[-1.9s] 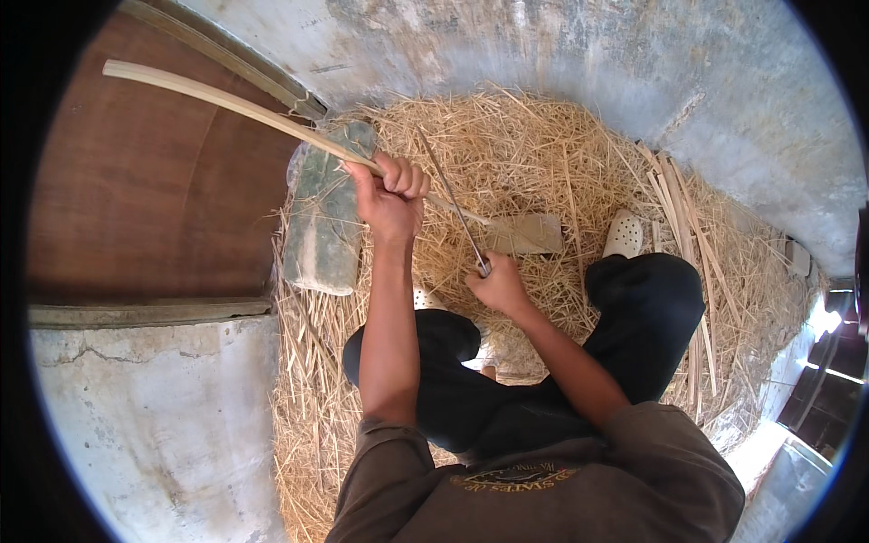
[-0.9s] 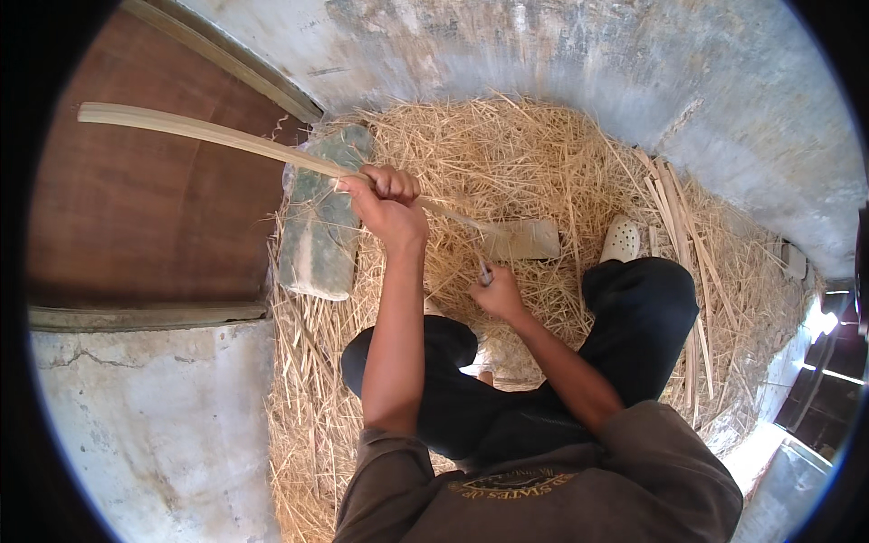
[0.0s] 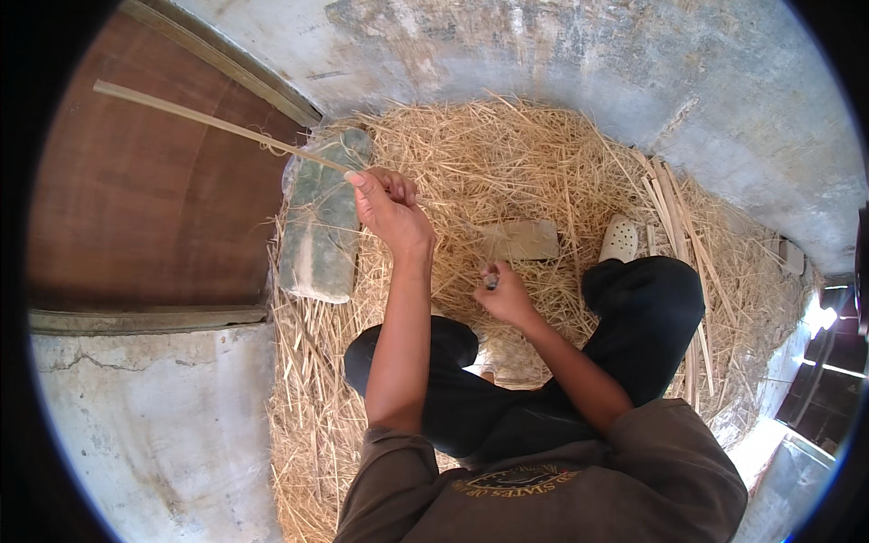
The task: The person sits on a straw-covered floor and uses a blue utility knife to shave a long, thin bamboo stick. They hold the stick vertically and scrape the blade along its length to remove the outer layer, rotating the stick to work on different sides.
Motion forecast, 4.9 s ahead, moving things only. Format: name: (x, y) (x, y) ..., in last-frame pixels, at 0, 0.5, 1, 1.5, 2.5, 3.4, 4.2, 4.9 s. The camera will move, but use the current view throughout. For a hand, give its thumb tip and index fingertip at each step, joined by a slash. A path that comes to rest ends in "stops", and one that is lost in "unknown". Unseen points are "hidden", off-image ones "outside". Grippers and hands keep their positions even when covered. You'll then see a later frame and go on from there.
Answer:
long thin bamboo stick: (345, 170) (338, 182) (320, 187) (324, 192) (343, 202) (343, 202) (332, 203) (349, 192)
long steel machete: (485, 244) (462, 243) (482, 244) (490, 258) (467, 238) (438, 223) (468, 248) (495, 273)
left hand: (347, 176)/(383, 187) (346, 180)/(380, 195) (323, 185)/(355, 196) (331, 189)/(365, 201) (348, 178)/(371, 219) (351, 178)/(370, 217) (340, 183)/(361, 219) (324, 198)/(365, 196)
right hand: (477, 288)/(484, 277) (472, 286)/(478, 277) (477, 288)/(481, 280) (487, 291)/(496, 279) (471, 291)/(479, 280) (460, 297)/(460, 286) (464, 298)/(469, 286) (490, 295)/(495, 298)

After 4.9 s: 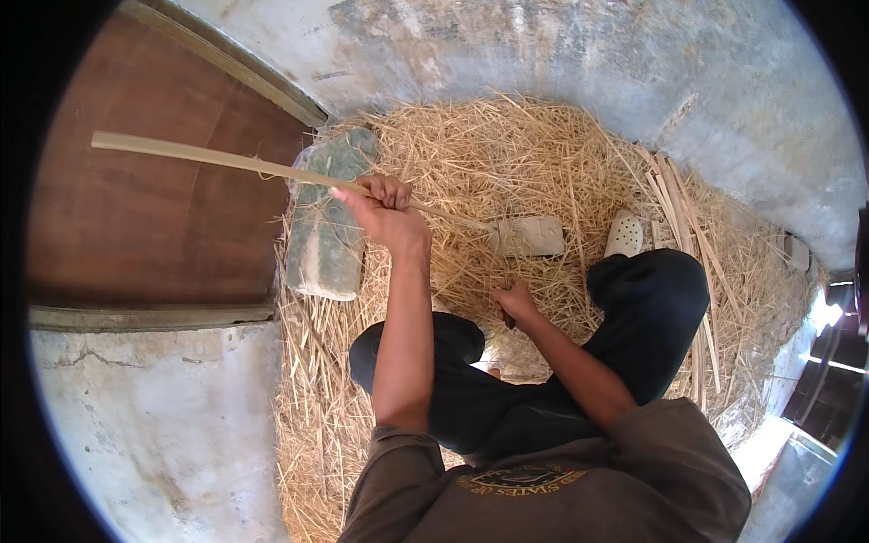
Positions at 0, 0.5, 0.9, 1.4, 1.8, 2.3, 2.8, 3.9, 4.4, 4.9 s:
long thin bamboo stick: (353, 187) (323, 184) (316, 202) (319, 200) (318, 194) (308, 203) (343, 200) (354, 191) (362, 183) (360, 178)
long steel machete: (500, 269) (520, 264) (456, 226) (451, 255) (464, 253) (458, 242) (443, 247) (489, 255) (467, 239) (511, 255)
left hand: (328, 194)/(368, 191) (327, 194)/(367, 195) (322, 207)/(369, 209) (324, 206)/(371, 213) (324, 201)/(367, 210) (316, 212)/(361, 220) (315, 202)/(365, 213) (311, 190)/(365, 204) (324, 180)/(379, 205) (331, 177)/(385, 204)
right hand: (495, 291)/(500, 294) (509, 296)/(510, 300) (476, 291)/(488, 298) (467, 293)/(476, 295) (474, 291)/(483, 293) (476, 290)/(487, 289) (462, 292)/(472, 289) (479, 291)/(489, 290) (478, 284)/(488, 283) (499, 287)/(506, 286)

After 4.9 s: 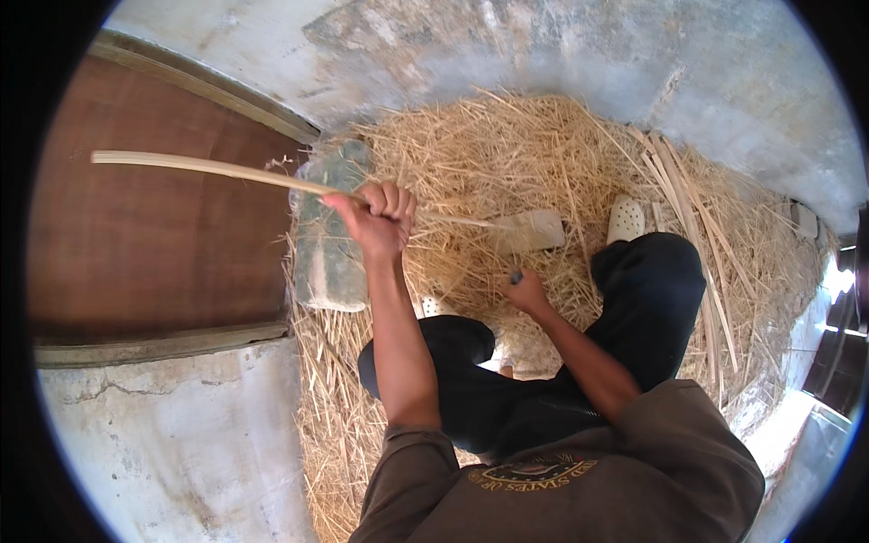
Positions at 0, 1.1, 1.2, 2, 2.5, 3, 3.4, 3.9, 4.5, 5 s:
long thin bamboo stick: (346, 197) (356, 175) (357, 174) (255, 235) (327, 249) (422, 267) (459, 274) (484, 255) (489, 246) (499, 233)
long steel machete: (512, 252) (486, 242) (486, 236) (541, 240) (790, 257) (685, 382) stops
left hand: (317, 199)/(373, 218) (327, 176)/(379, 200) (326, 176)/(379, 199) (231, 248)/(277, 235) (241, 304)/(288, 278) (266, 341)/(318, 329) (263, 361)/(320, 350) (281, 337)/(332, 334) (288, 330)/(332, 329) (286, 324)/(330, 324)
right hand: (502, 285)/(510, 284) (493, 287)/(503, 287) (499, 287)/(509, 288) (545, 290)/(549, 291) (742, 330)/(746, 326) (657, 413)/(667, 410) (632, 363)/(647, 349) (623, 366)/(635, 355) (622, 384)/(631, 367) (643, 395)/(657, 386)

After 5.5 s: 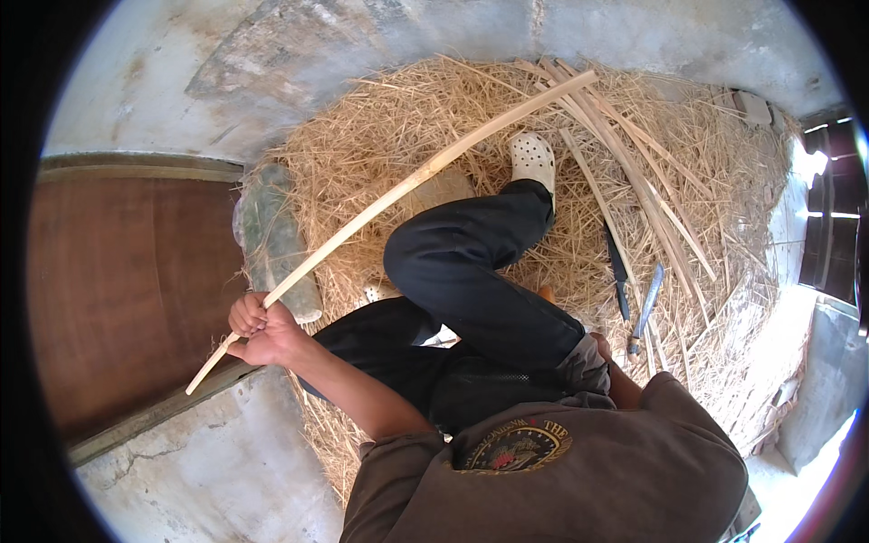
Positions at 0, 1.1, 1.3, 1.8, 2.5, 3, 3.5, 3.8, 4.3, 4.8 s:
long thin bamboo stick: (373, 210) (353, 226) (349, 229) (334, 250) (312, 268) (285, 240) (312, 217) (342, 189) (315, 191) (320, 196)
blue utility knife: hidden hidden (599, 303) (530, 227) (390, 186) (348, 117) (372, 97) (376, 113) (329, 116) (339, 157)
left hand: (221, 348)/(247, 339) (219, 363)/(241, 349) (227, 370)/(246, 356) (243, 396)/(257, 383) (267, 422)/(272, 409) (351, 391)/(358, 368) (296, 258)/(346, 227) (329, 177)/(374, 168) (306, 197)/(337, 179) (323, 203)/(329, 178)
right hand: (587, 341)/(583, 337) (561, 325)/(562, 320) (591, 304)/(592, 300) (525, 208)/(501, 172) (353, 182)/(341, 169) (306, 94)/(331, 107) (329, 80)/(348, 87) (335, 109)/(346, 115) (325, 126)/(332, 108) (322, 183)/(364, 144)

